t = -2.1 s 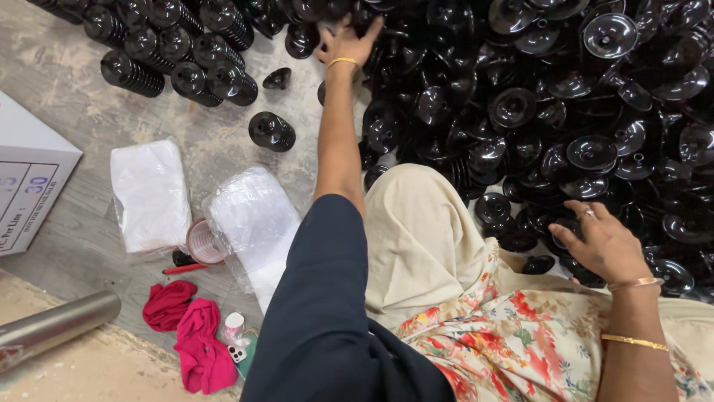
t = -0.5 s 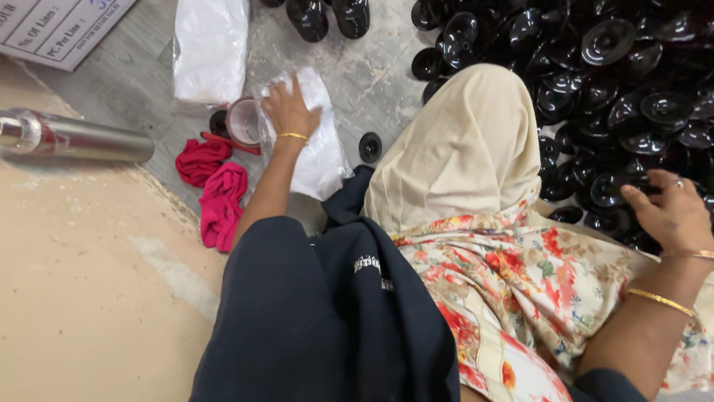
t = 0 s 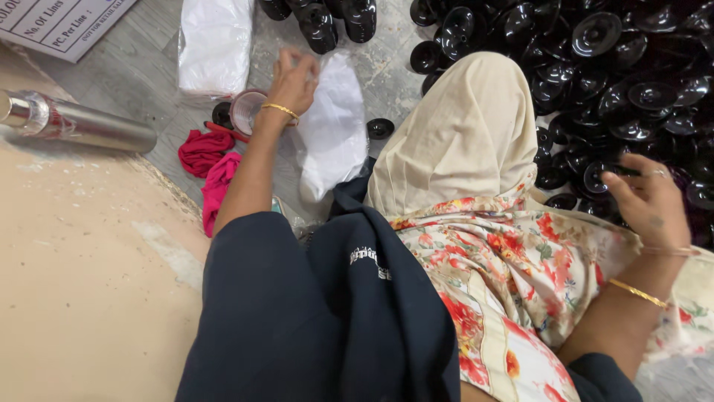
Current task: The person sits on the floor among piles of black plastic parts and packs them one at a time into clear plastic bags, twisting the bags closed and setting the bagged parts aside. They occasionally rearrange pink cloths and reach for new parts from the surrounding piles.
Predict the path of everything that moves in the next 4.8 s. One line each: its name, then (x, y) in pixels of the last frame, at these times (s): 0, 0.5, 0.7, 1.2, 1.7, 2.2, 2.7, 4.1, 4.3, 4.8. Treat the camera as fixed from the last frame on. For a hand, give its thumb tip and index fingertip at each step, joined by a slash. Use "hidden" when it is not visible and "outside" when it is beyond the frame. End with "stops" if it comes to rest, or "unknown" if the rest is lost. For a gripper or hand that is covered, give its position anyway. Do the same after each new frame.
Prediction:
pack of clear plastic bags: (332, 125) (346, 111) (436, 75) (581, 120) (592, 110) hidden hidden (542, 107) (542, 107) hidden
single clear plastic bag: hidden hidden hidden hidden hidden (555, 126) (559, 143) (500, 151) (485, 153) (527, 146)
left hand: (317, 83)/(313, 65) (334, 99)/(320, 83) (424, 62)/(412, 35) (493, 156)/(492, 120) (492, 163)/(497, 151) (518, 138)/(526, 106) (551, 141)/(561, 123) (469, 106)/(469, 107) (455, 106)/(453, 108) (311, 98)/(284, 66)
right hand: (606, 177)/(626, 161) (591, 170)/(607, 154) (587, 159)/(646, 119) (570, 168)/(598, 163) (541, 118)/(549, 121) (552, 144)/(556, 153) (593, 147)/(595, 148) (546, 130)/(541, 132) (525, 121)/(516, 120) (583, 124)/(582, 145)

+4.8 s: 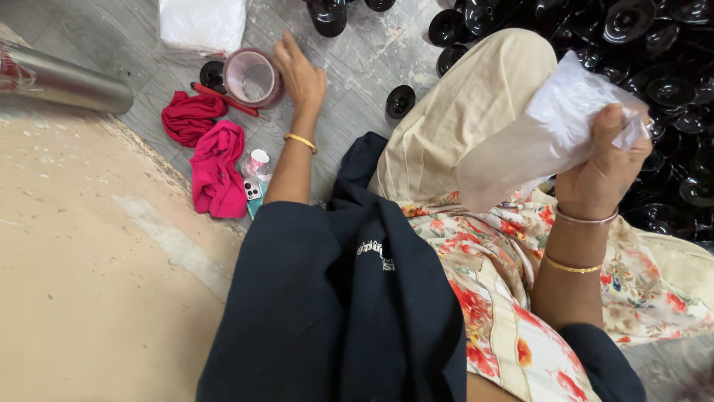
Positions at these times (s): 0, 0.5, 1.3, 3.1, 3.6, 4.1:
single clear plastic bag: (547, 132) (549, 136) (591, 165) (613, 149) (599, 152) (558, 138)
left hand: (313, 63)/(285, 25) (311, 70)/(301, 47) (203, 110)/(177, 107) unknown
right hand: (611, 112)/(605, 134) (615, 122)/(605, 139) (626, 150)/(630, 126) (622, 131)/(629, 117) (593, 114)/(603, 109) (562, 72)/(573, 83)

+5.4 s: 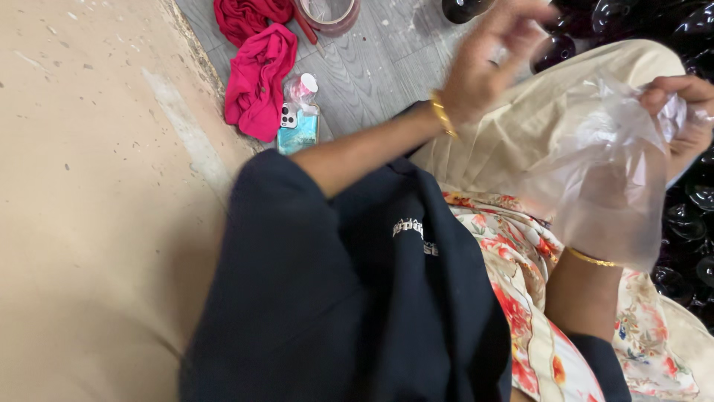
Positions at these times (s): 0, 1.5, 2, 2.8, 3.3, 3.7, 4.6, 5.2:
single clear plastic bag: (602, 168) (592, 174) (596, 173) (607, 184) (610, 189) (613, 183) (610, 185) (618, 190)
bright pink cloth: (259, 82) (259, 82) (259, 82) (259, 82) (259, 82) (259, 82) (288, 83) (386, 69)
dark red cloth: (250, 16) (270, 29) (230, 55) (230, 54) (209, 17) (213, 23) stops
left hand: (534, 41)/(540, 24) (256, 48)/(263, 18) (238, 64)/(235, 42) (248, 56)/(222, 48) (227, 27)/outside outside (285, 83)/(293, 75) (373, 72)/(395, 45)
right hand: (649, 90)/(658, 98) (628, 103)/(630, 102) (628, 98)/(630, 100) (651, 119)/(645, 121) (651, 125)/(648, 130) (643, 121)/(644, 125) (653, 119)/(654, 123) (657, 120)/(649, 128)

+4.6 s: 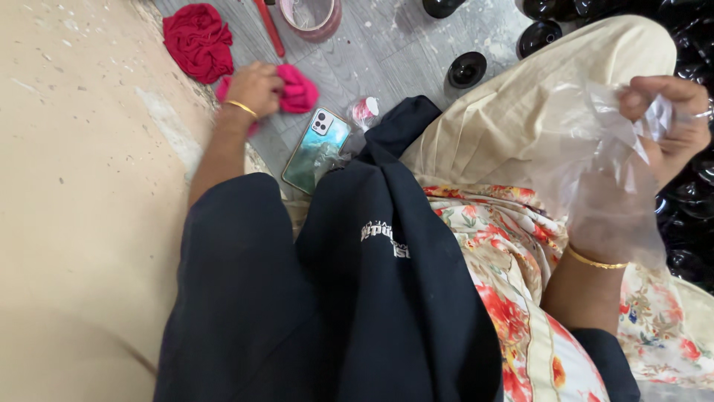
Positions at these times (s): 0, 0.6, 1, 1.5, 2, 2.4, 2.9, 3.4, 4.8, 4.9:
single clear plastic bag: (597, 168) (605, 172) (606, 181) (467, 179) (480, 181) (490, 193) (488, 197) (484, 189) stops
bright pink cloth: (279, 94) (371, 72) (316, 84) (385, 56) (363, 44) (349, 34) (399, 56) (239, 72) (233, 130) (233, 124)
left hand: (277, 94)/(284, 85) (359, 76)/(378, 47) (310, 78)/(311, 62) (370, 62)/(392, 38) (363, 36)/(365, 25) (342, 19)/(344, 10) (384, 53)/(398, 31) (227, 54)/(217, 54) (235, 114)/(222, 98) (235, 101)/(217, 82)
right hand: (633, 96)/(635, 101) (636, 97)/(631, 106) (644, 104)/(640, 111) (395, 167)/(381, 159) (403, 206)/(391, 189) (423, 225)/(416, 214) (419, 229)/(409, 211) (401, 214)/(390, 200) (400, 210)/(384, 195) (400, 210)/(384, 196)

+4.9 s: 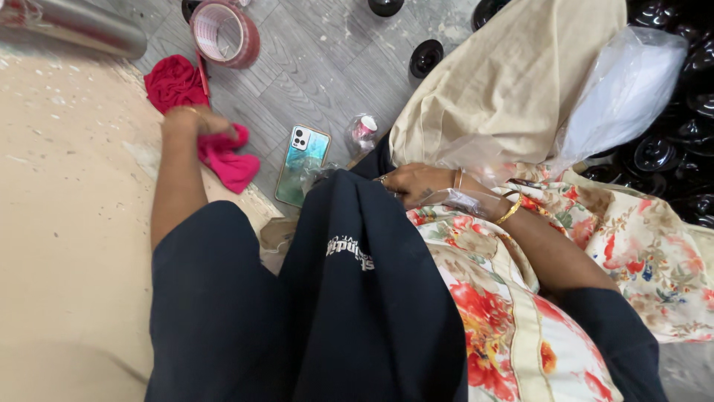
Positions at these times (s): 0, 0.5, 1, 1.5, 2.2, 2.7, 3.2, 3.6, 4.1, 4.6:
single clear plastic bag: (471, 170) (491, 173) (496, 173) (495, 174) (489, 179) (480, 170) (465, 171) (482, 145) (468, 97) (488, 112)
bright pink cloth: (228, 156) (222, 143) stops
turquoise smartphone: (301, 165) (307, 148) (295, 103) (284, 108) stops
stack of black plastic discs: (385, 6) (385, 6) (385, 6) (385, 6) (385, 6) (385, 6) (385, 6) (396, 7) outside outside
left hand: (228, 135)/(210, 120) (337, 165)/(318, 116) (319, 103)/(307, 91) (322, 192)/(349, 173) (339, 210)/(357, 186) unknown
right hand: (392, 207)/(376, 196) (416, 220)/(399, 199) (447, 236)/(428, 214) (445, 238)/(425, 216) (425, 224)/(405, 202) (409, 210)/(392, 190) (422, 116)/(427, 119) (463, 64)/(472, 80) (471, 25)/(471, 23) (504, 12)/(491, 19)

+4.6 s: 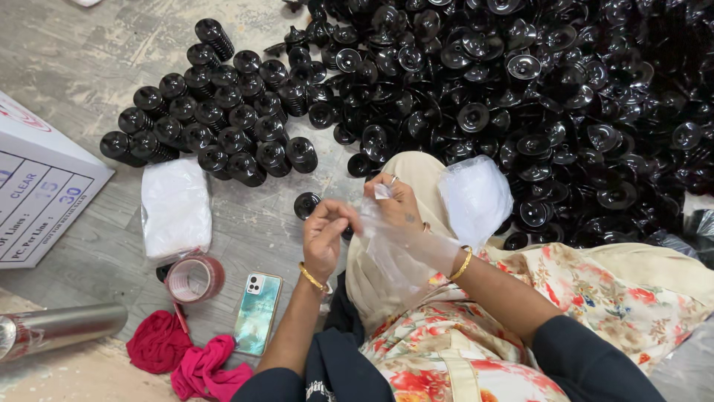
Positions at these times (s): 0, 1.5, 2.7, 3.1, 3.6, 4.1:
single clear plastic bag: (399, 246) (373, 234) (352, 245) (358, 237) (351, 229) (354, 263)
left hand: (342, 217)/(347, 215) (340, 208)/(334, 204) (299, 207)/(313, 211) (311, 203)/(312, 217) (301, 209)/(307, 215) (301, 247)/(297, 238)
right hand: (374, 187)/(369, 193) (359, 187)/(361, 191) (366, 178)/(362, 196) (365, 186)/(354, 185) (357, 188)/(347, 201) (348, 229)/(355, 231)

